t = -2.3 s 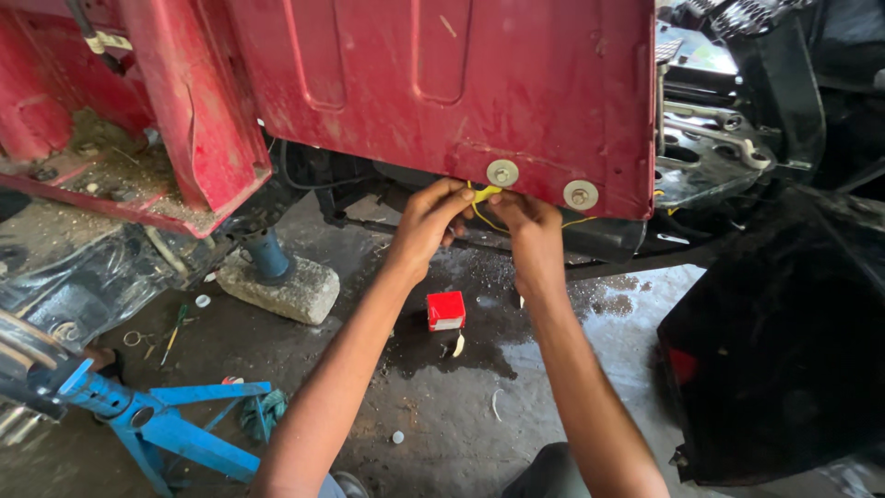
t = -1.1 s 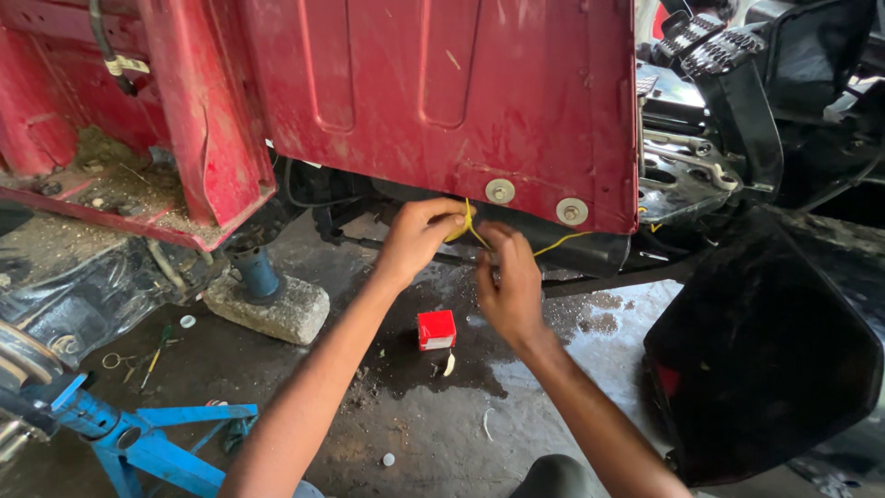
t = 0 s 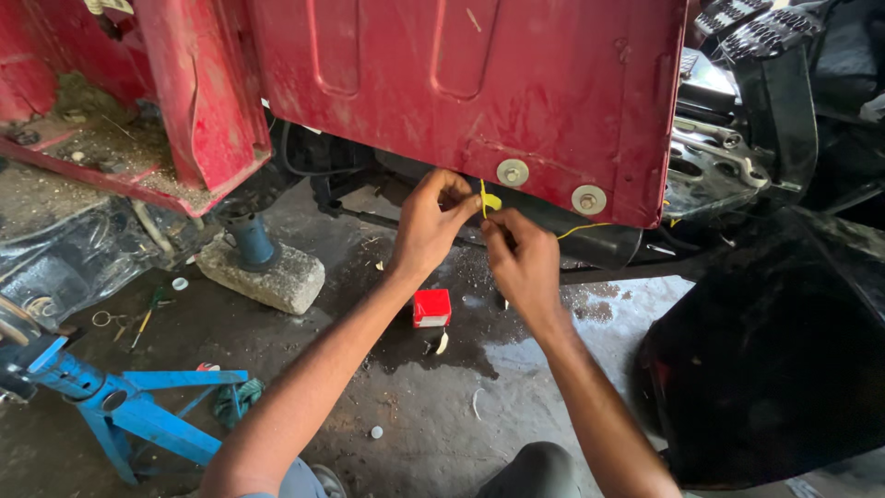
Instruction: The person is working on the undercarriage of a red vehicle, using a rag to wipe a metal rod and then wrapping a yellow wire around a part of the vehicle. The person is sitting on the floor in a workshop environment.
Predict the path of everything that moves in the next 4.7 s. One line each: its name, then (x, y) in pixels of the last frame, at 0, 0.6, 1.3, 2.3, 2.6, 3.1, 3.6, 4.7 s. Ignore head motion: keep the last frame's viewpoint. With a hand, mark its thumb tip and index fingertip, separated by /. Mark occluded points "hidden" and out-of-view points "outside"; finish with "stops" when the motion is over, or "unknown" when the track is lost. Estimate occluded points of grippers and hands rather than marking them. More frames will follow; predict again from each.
yellow tape strip: (492, 202) (493, 199) hidden (469, 217) (463, 221) (479, 214) (497, 207) (473, 209)
left hand: (478, 198)/(469, 192) (482, 193)/(484, 201) (480, 191)/(479, 196) (477, 204)/(476, 193) (471, 209)/(479, 202) (480, 204)/(476, 191) (485, 197)/(488, 207) (468, 215)/(466, 222)
right hand: (489, 224)/(487, 223) (502, 208)/(500, 195) (489, 229)/(494, 227) (491, 228)/(494, 226) (491, 227)/(490, 223) (494, 228)/(491, 224) (488, 230)/(485, 221) (491, 208)/(491, 207)

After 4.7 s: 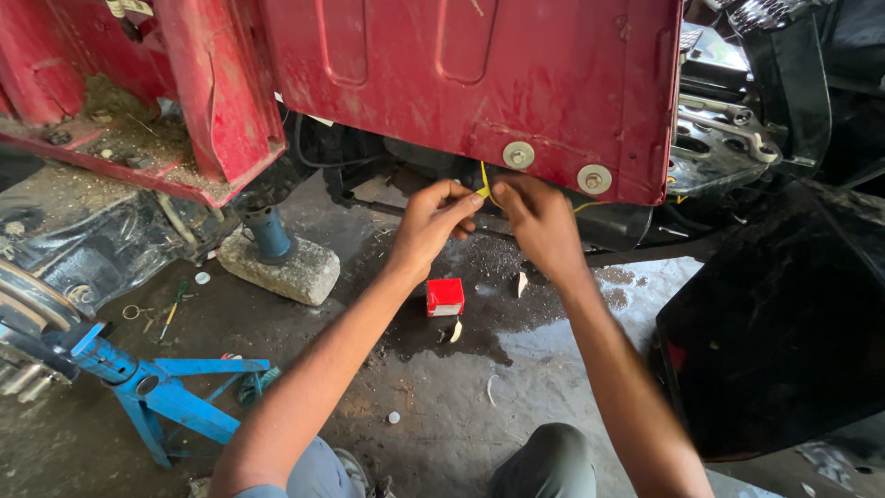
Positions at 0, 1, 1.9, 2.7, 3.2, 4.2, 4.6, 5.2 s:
left hand: (477, 199)/(476, 207) (474, 204)/(457, 196) (484, 210)/(474, 196) (475, 227)/(461, 224) (486, 200)/(487, 203) (492, 203)/(481, 191) (487, 205)/(476, 193) (478, 239)/(470, 237)

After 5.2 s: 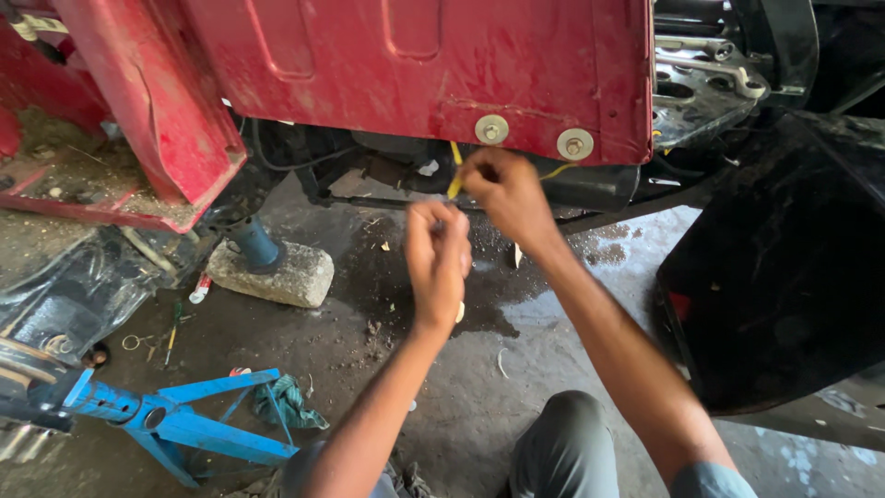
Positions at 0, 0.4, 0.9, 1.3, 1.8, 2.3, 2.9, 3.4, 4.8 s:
yellow wire: (458, 158) (469, 157) (457, 160) (474, 149) (468, 165) (476, 173) (462, 156) stops
yellow tape strip: (455, 187) (463, 181) (456, 188) (472, 174) (470, 171) (476, 169) hidden hidden hidden
left hand: (460, 221)/(451, 220) (450, 196)/(451, 192) (456, 202)/(456, 213) (473, 242)/(475, 262) (461, 174)/(464, 179) (468, 169)/(471, 167) (479, 160)/(478, 175) (480, 162)/(474, 176) (477, 168)/(477, 175)
right hand: (472, 174)/(468, 177) (476, 166)/(476, 179) (466, 169)/(468, 179) (480, 164)/(476, 168) (483, 179)/(480, 177) (483, 186)/(483, 182) (484, 187)/(485, 184) (483, 193)/(480, 184) (480, 194)/(480, 185)

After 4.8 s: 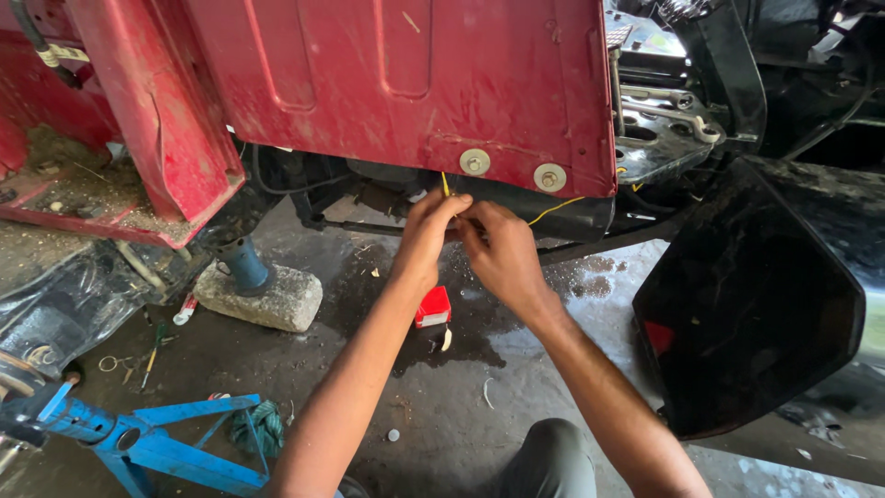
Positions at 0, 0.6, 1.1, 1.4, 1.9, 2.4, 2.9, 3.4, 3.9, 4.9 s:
yellow wire: (447, 191) (452, 208) (452, 192) (450, 188) (456, 204) (464, 211) (456, 212) (489, 224) (489, 224) hidden
left hand: (462, 200)/(463, 206) (443, 202)/(456, 197) (448, 199)/(452, 196) (459, 193)/(460, 203) (444, 188)/(463, 196) (442, 189)/(463, 189) (442, 164)/(452, 179) (443, 272)/(443, 265) outside outside/(153, 494)
right hand: (464, 223)/(464, 215) (462, 222)/(465, 216) (461, 224)/(461, 216) (465, 222)/(465, 214) (460, 218)/(461, 210) (468, 224)/(466, 214) (466, 226)/(463, 216) (459, 268)/(457, 226) (331, 434)/(320, 422) (77, 461)/(111, 445)

